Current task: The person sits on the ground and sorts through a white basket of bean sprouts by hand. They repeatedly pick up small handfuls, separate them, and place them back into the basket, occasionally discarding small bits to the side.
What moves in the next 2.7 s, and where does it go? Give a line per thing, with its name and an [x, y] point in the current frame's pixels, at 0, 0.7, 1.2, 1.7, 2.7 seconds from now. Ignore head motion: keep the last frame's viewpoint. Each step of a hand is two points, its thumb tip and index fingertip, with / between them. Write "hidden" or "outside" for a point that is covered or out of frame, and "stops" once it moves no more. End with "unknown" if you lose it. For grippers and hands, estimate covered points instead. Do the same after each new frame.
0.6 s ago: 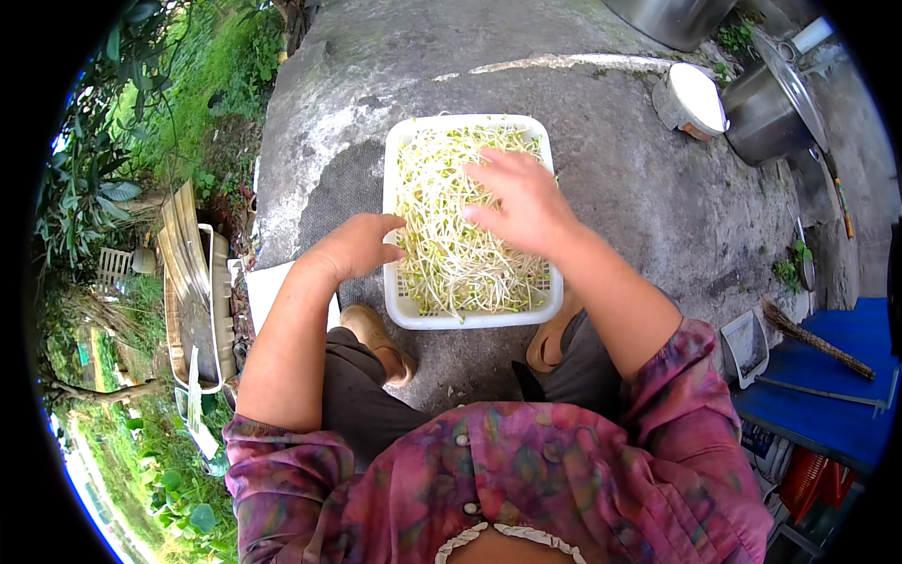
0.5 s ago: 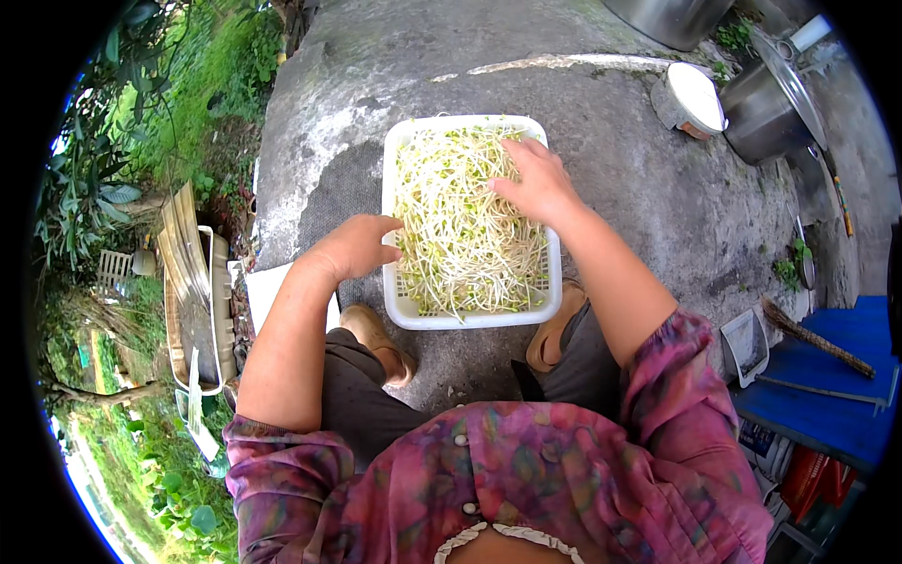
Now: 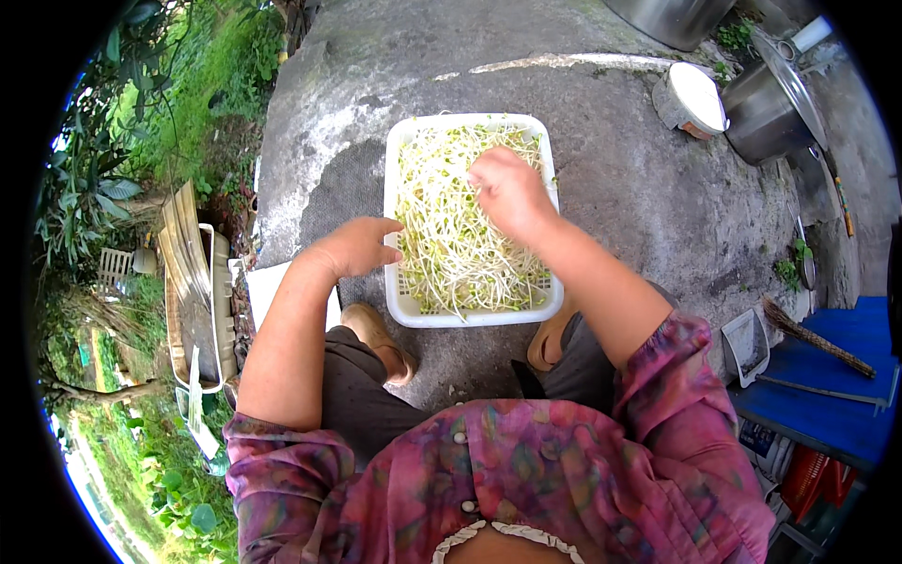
single bean sprout: hidden [522, 160] [513, 164] [478, 180] [434, 230]
left hand: [396, 258]/[400, 226] [387, 249]/[385, 225] [384, 238]/[381, 214] [444, 211]/[456, 207] [424, 231]/[430, 235]
right hand: [483, 190]/[478, 186] [522, 163]/[514, 159] [514, 164]/[513, 160] [486, 169]/[480, 171] [448, 230]/[442, 228]

